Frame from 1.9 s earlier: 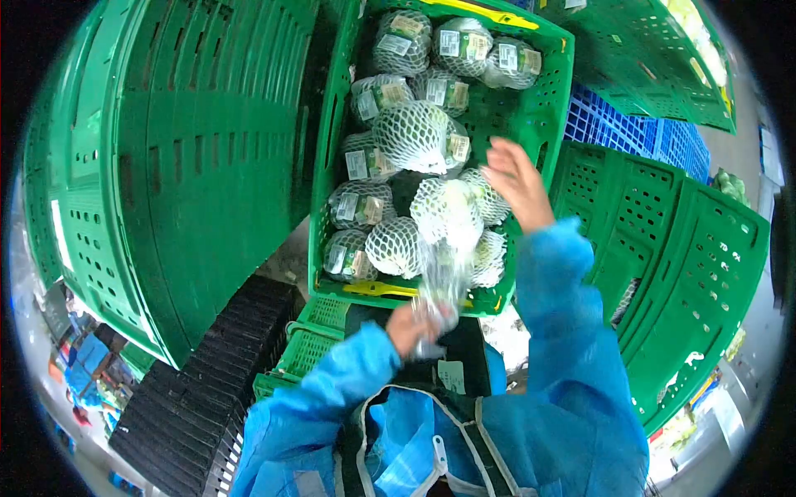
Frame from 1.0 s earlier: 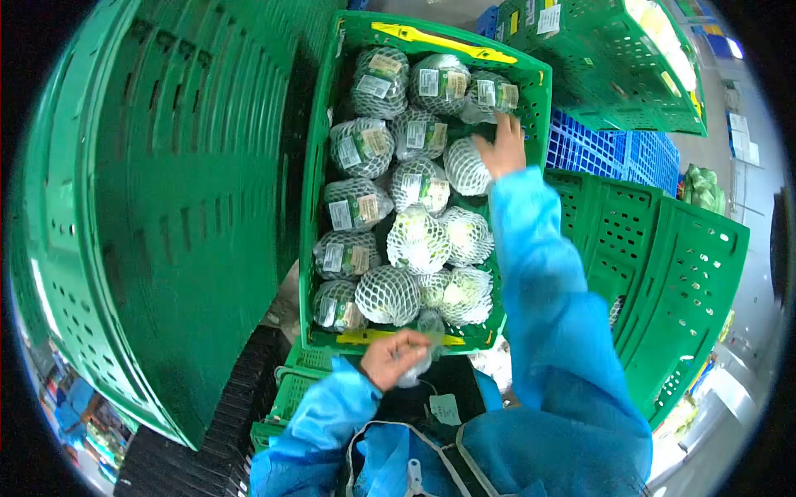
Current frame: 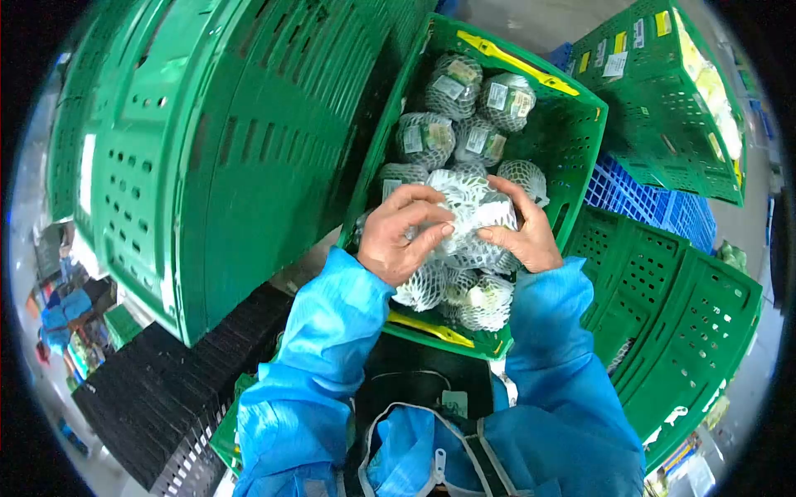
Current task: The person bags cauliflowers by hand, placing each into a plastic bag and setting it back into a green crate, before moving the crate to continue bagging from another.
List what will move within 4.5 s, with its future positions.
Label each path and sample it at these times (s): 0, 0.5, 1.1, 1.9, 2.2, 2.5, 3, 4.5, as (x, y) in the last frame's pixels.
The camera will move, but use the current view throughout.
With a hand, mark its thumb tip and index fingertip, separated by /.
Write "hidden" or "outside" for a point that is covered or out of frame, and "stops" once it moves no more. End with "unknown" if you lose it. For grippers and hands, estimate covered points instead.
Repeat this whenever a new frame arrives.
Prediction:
cauliflower in white foam net: (470, 221) (450, 294) (494, 265) (534, 146) (528, 142) stops
cauliflower in white foam net: (507, 101) (507, 101) (507, 101) (507, 101) (503, 100) (506, 102) (506, 125) (454, 310)
clear plastic bag: (468, 221) (425, 328) (476, 249) (355, 344) (326, 336) hidden hidden hidden
clear plastic bag: (507, 101) (507, 101) (507, 101) (507, 101) (503, 100) (506, 102) (506, 125) (457, 305)
left hand: (444, 231)/(445, 210) (382, 369)/(382, 364) (436, 314)/(413, 270) (308, 368)/(309, 372) (326, 358)/(315, 344) (331, 357)/(315, 333) (403, 265)/(385, 217) (435, 329)/(440, 254)
right hand: (486, 232)/(491, 183) (464, 293)/(464, 249) (537, 227)/(535, 230) (533, 114)/(537, 107) (512, 97)/(529, 90) (515, 105)/(538, 95) (536, 122)/(535, 122) (489, 262)/(487, 261)

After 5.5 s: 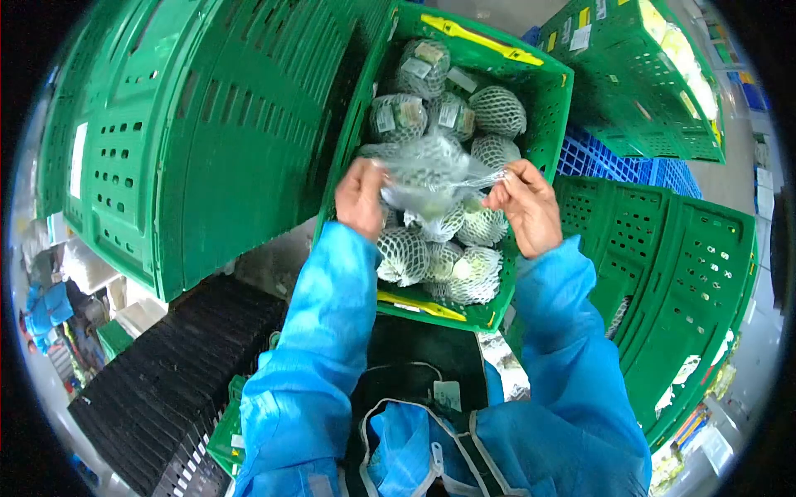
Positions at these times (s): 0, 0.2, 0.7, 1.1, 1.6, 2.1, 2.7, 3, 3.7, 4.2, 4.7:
cauliflower in white foam net: (429, 171) (425, 155) (424, 202) (415, 217) (402, 225) (420, 212) (423, 254) (449, 185) hidden hidden (484, 132)
cauliflower in white foam net: (423, 68) (423, 68) (423, 68) (423, 68) (423, 68) (423, 68) (423, 68) (423, 68) (419, 60) (456, 72) (421, 184)
clear plastic bag: (430, 178) (427, 170) (424, 211) (423, 223) (407, 241) (424, 218) (418, 238) (454, 201) (303, 292) hidden hidden
clear plastic bag: (423, 68) (423, 68) (423, 68) (423, 68) (423, 68) (423, 68) (423, 68) (423, 68) (419, 60) (456, 72) (421, 184)
left hand: (370, 159)/(378, 174) (367, 144)/(368, 162) (379, 179)/(385, 193) (368, 224)/(359, 223) (355, 227)/(365, 237) (363, 226)/(357, 225) (365, 176)/(363, 195) (435, 183)/(434, 184) (291, 328)/(283, 301) (315, 276)/(320, 238) (409, 193)/(403, 175)
right hand: (511, 172)/(503, 175) (507, 168)/(501, 168) (445, 214)/(459, 217) (489, 195)/(494, 199) (469, 224)/(472, 219) (503, 190)/(499, 191) (457, 193)/(442, 201) (512, 171)/(498, 177) (399, 64)/(438, 45) (479, 64)/(461, 62) (458, 222)/(461, 174)

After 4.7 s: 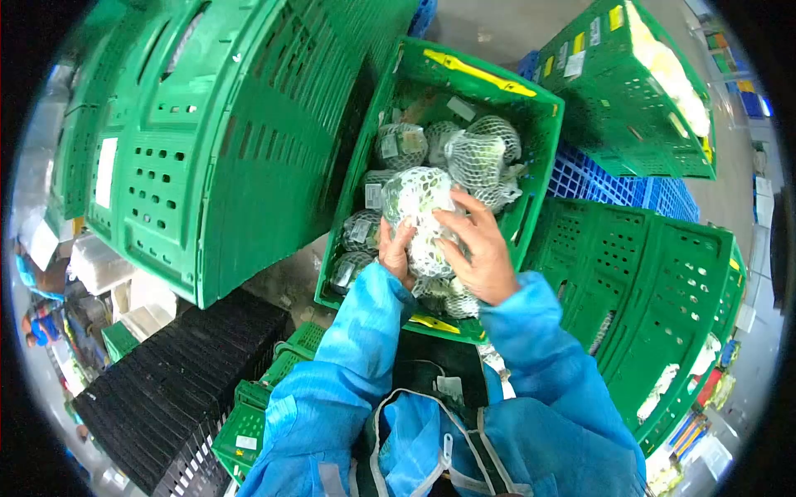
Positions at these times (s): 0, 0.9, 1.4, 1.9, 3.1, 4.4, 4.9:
cauliflower in white foam net: (475, 162) (475, 162) (475, 162) (475, 162) (475, 162) (457, 110) (467, 105)
cauliflower in white foam net: (420, 211) (420, 291) (472, 337) (460, 318) (454, 234) (420, 100) (421, 99)
clear plastic bag: (420, 211) (424, 319) (482, 376) (455, 333) (450, 243) hidden hidden
left hand: (410, 221)/(404, 204) (393, 323)/(346, 268) (464, 365)/(449, 317) (389, 252)/(381, 280) unknown
right hand: (449, 248)/(452, 208) (514, 321)/(519, 304) (534, 328)/(531, 338) (506, 328)/(508, 322) (483, 254)/(492, 242) (441, 82)/(458, 61) (465, 140)/(463, 142)

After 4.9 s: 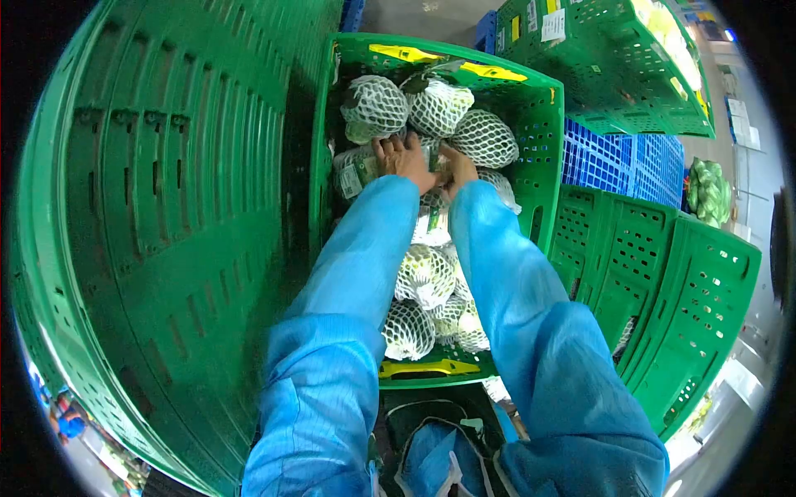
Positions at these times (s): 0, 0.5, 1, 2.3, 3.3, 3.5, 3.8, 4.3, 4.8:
cauliflower in white foam net: (430, 159) (439, 155) (482, 170) (568, 470) (520, 489) (499, 468) (528, 457) outside (530, 419)
clear plastic bag: (430, 159) (439, 155) (485, 171) (593, 480) outside (515, 490) (540, 478) outside (473, 449)
left hand: (438, 173)/(408, 132) (450, 178)/(429, 134) (463, 181)/(440, 155) (583, 477)/(585, 459) outside outside outside unknown
right hand: (444, 149)/(440, 149) (493, 198)/(487, 192) (530, 259)/(544, 223) (714, 395)/(695, 411) (544, 483)/(544, 469) (539, 441)/(533, 434) (504, 418)/(466, 369) (533, 452)/(499, 420) (509, 463)/(496, 456)

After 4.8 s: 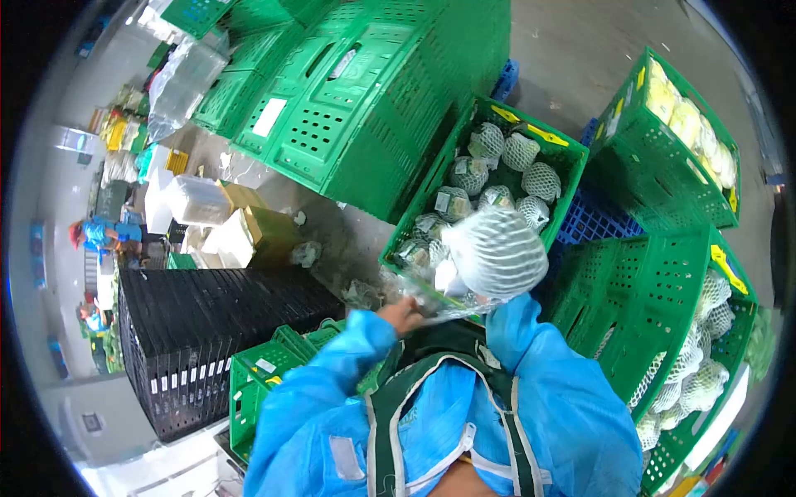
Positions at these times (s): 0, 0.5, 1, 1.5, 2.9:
cauliflower in white foam net: (495, 252) (509, 187) stops
clear plastic bag: (454, 288) (463, 269) (403, 287) hidden hidden
left hand: (419, 318)/(415, 307) (419, 308)/(415, 306) (361, 294)/(361, 286) (491, 217)/(483, 192) (460, 202)/(481, 208)
right hand: (472, 245)/(468, 238) (493, 232)/(491, 235) (481, 204)/(512, 198) (502, 218)/(512, 215) (532, 210)/(530, 208)

